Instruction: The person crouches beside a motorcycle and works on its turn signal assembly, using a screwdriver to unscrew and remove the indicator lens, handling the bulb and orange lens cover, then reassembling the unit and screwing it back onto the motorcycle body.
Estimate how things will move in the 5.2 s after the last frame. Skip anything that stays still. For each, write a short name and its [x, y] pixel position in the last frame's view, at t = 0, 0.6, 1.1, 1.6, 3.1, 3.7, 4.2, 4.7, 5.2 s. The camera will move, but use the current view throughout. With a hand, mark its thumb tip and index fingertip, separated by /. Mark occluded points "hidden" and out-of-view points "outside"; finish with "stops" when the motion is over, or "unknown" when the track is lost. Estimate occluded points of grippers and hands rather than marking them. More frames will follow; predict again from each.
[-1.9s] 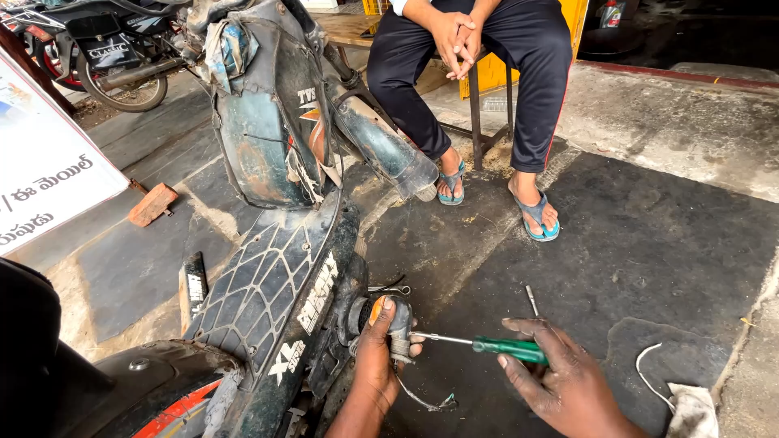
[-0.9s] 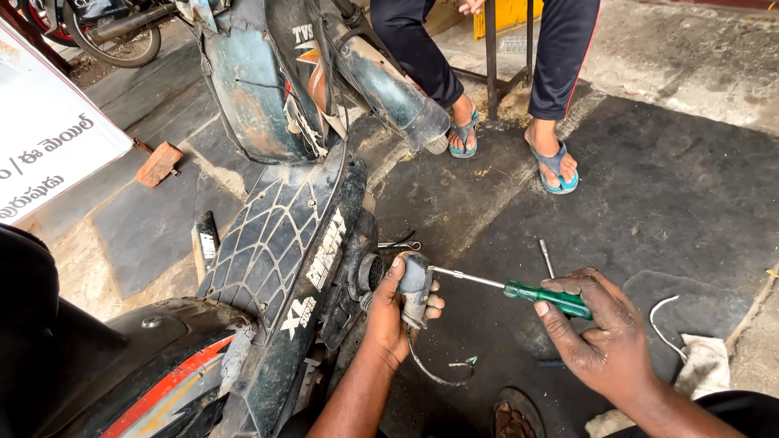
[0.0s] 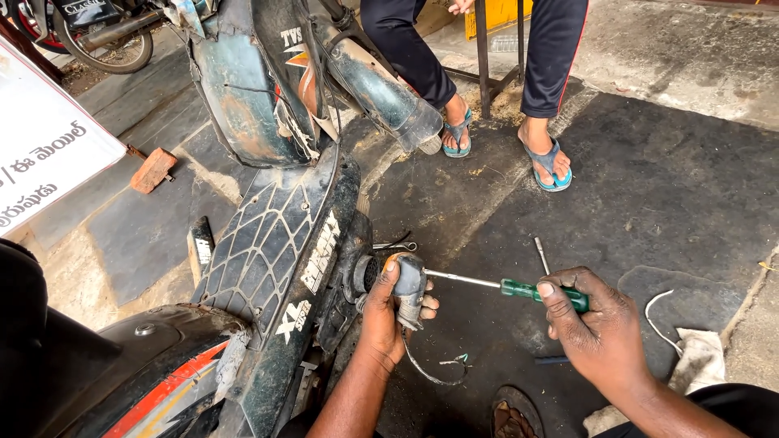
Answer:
green-handled screwdriver: [514, 287] [501, 295] [523, 314] [538, 304] [564, 281] [565, 301] [551, 323] [557, 320] [560, 307]
grey turn signal housing with wire: [409, 282] [406, 280] [480, 333] [493, 336] [458, 288] [491, 307] [491, 316] [497, 311] [505, 309]
orange indicator lens: [391, 263] [387, 263] [484, 318] [512, 293] [530, 329] stops
left hand: [390, 264]/[418, 269] [389, 263]/[409, 262] [499, 351]/[482, 300] [503, 367]/[492, 324] [454, 309]/[446, 265] [485, 325]/[490, 292] [490, 325]/[476, 284] [496, 328]/[477, 291] [486, 323]/[484, 292]
right hand: [546, 291]/[542, 291] [523, 320]/[527, 280] [502, 339]/[496, 292] [511, 314]/[516, 292] [593, 290]/[598, 272] [534, 307]/[527, 284] [512, 338]/[503, 295] [517, 330]/[507, 290] [533, 323]/[517, 283]

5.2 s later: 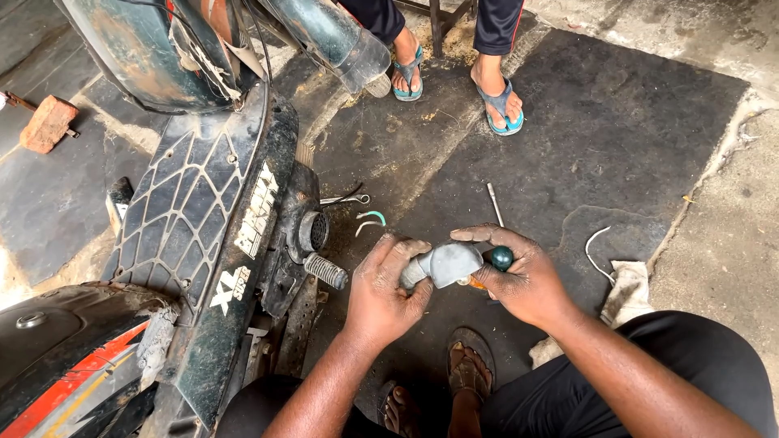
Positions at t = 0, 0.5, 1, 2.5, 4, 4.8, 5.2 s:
green-handled screwdriver: [500, 258] [492, 262] [499, 270] [460, 277] [482, 316] [466, 299] [460, 292]
grey turn signal housing with wire: [446, 264] [441, 267] [426, 252] [419, 266] [407, 274] [418, 278] [422, 276]
left hand: [426, 280]/[424, 248] [418, 276]/[414, 254] [422, 273]/[406, 253] [430, 268]/[410, 247] [405, 258]/[414, 270] [435, 271]/[428, 273] [437, 270]/[419, 263]
right hand: [473, 276]/[457, 237] [464, 276]/[450, 242] [461, 266]/[466, 249] [433, 280]/[441, 288] [458, 327]/[449, 297] [434, 283]/[427, 309] [434, 287]/[433, 302]

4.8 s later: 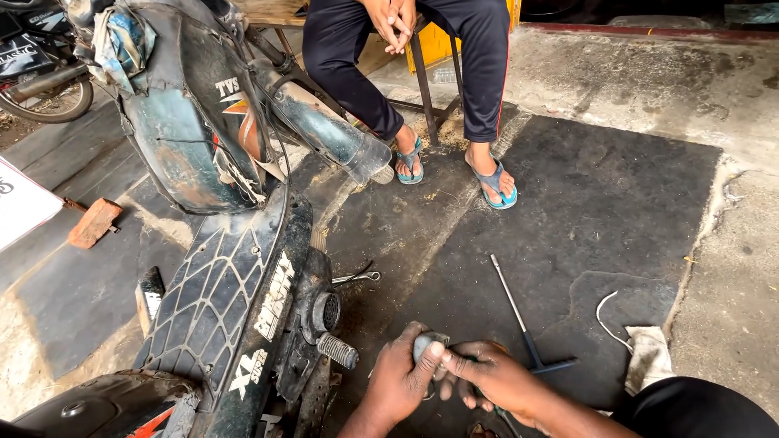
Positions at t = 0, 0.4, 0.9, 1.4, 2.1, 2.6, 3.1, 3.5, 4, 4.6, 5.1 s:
green-handled screwdriver: [477, 368] [472, 361] [493, 328] [489, 350] [488, 358] [480, 363] [486, 357] [508, 336] [501, 352] [500, 381] [501, 347]
grey turn signal housing with wire: [428, 349] [433, 347] [425, 344] [423, 348] [428, 372] [428, 369] [430, 362] [434, 356] [444, 361] [449, 363] [452, 354]
left hand: [443, 342]/[438, 343] [445, 341]/[430, 334] [410, 325]/[434, 349] [400, 315]/[433, 335] [428, 342]/[445, 345] [431, 343]/[445, 348] [425, 332]/[429, 339] [454, 376]/[430, 335] [438, 379]/[443, 342] [450, 388]/[447, 347] [456, 377]/[448, 337]
right hand: [444, 353]/[441, 380] [445, 357]/[447, 372] [460, 341]/[475, 349] [456, 352]/[457, 336] [452, 372]/[446, 347] [446, 361]/[447, 343] [454, 358]/[447, 337] [481, 344]/[467, 320] [523, 343]/[549, 327] [488, 383]/[494, 361] [489, 364]/[488, 331]

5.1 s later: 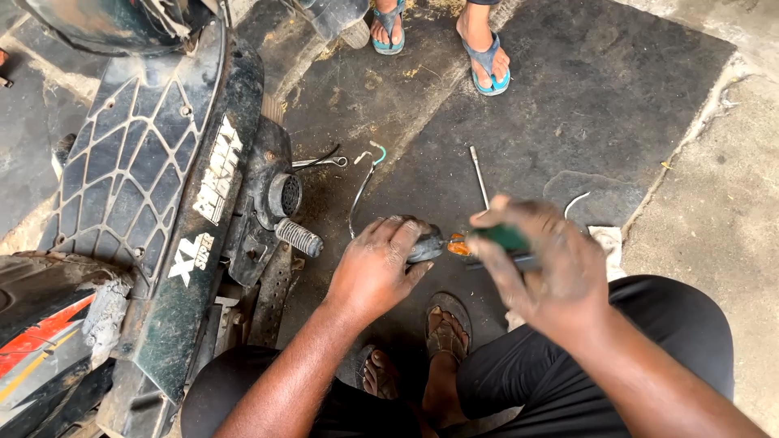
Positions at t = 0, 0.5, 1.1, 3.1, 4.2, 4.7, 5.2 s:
green-handled screwdriver: [494, 236] [494, 256] [478, 272] hidden hidden hidden hidden
grey turn signal housing with wire: [425, 246] [425, 246] [431, 254] [347, 233] [350, 234] stops
orange indicator lens: [459, 245] [459, 245] [459, 245] [459, 245] hidden hidden [423, 281]
left hand: [427, 270]/[423, 229] [430, 272]/[423, 215] [434, 281]/[430, 225] [354, 215]/[344, 216] [354, 217]/[345, 227] [359, 216]/[350, 223] [356, 216]/[345, 220]
right hand: [475, 254]/[484, 216] [523, 254]/[588, 211] [465, 281]/[498, 248] [463, 271]/[465, 269] unknown

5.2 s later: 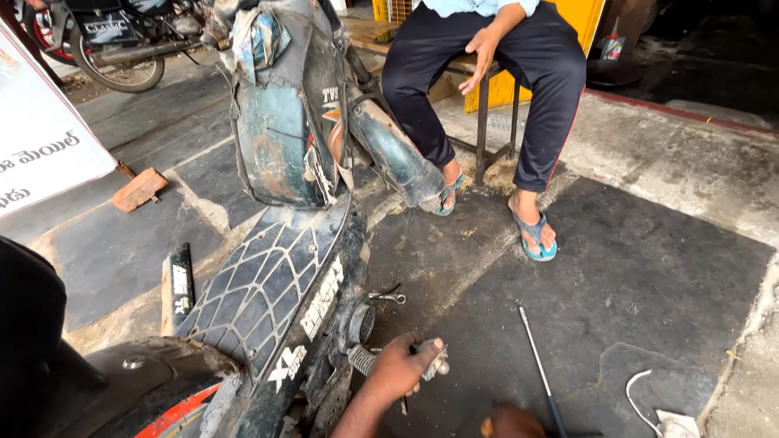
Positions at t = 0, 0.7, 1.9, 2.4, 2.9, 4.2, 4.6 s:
green-handled screwdriver: hidden [511, 355] [488, 399] [489, 393] [489, 391] [515, 378] [515, 375]
grey turn signal housing with wire: [432, 360] [434, 344] [437, 380] [446, 372] [445, 375] [463, 365] [462, 359]
orange indicator lens: [487, 427] [479, 344] [456, 378] [461, 381] [462, 374] [488, 359] [485, 359]
left hand: [440, 343]/[423, 345] [435, 331]/[431, 345] [447, 345]/[446, 365] [473, 378]/[460, 377] [476, 387]/[462, 378] [481, 370]/[457, 351] [479, 374]/[460, 354]
right hand: outside/[493, 427] [479, 383]/[483, 335] [471, 404]/[456, 369] [471, 406]/[457, 347] [460, 414]/[462, 335] [486, 390]/[479, 332] [480, 394]/[478, 334]

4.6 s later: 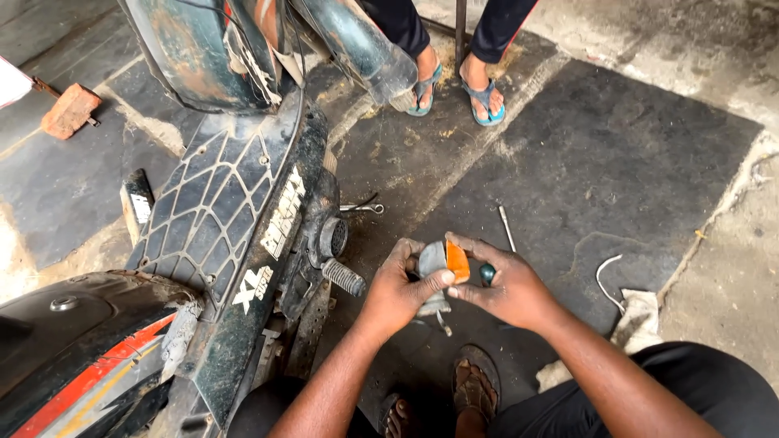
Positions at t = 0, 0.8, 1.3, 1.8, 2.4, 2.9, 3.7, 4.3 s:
green-handled screwdriver: [486, 274] [466, 287] [455, 297] [558, 241] [510, 274] [508, 278] [458, 263] [446, 268]
grey turn signal housing with wire: [432, 264] [421, 298] [438, 294] [393, 275] [378, 270] [375, 273] [344, 261] [342, 264]
orange indicator lens: [456, 262] [435, 275] [424, 282] [370, 266] [357, 265] [356, 268] [320, 260] [320, 262]
left hand: [449, 277]/[431, 259] [434, 276]/[434, 251] [423, 257]/[440, 271] [364, 241]/[408, 243] [344, 235]/[396, 243] [342, 237]/[396, 246] [305, 234]/[354, 233] [305, 235]/[353, 236]
right hand: [450, 295]/[448, 237] [432, 314]/[438, 239] [426, 319]/[439, 249] [585, 252]/[614, 238] [544, 284]/[571, 277] [544, 291]/[569, 285] [493, 265]/[500, 276] [486, 275]/[489, 290]

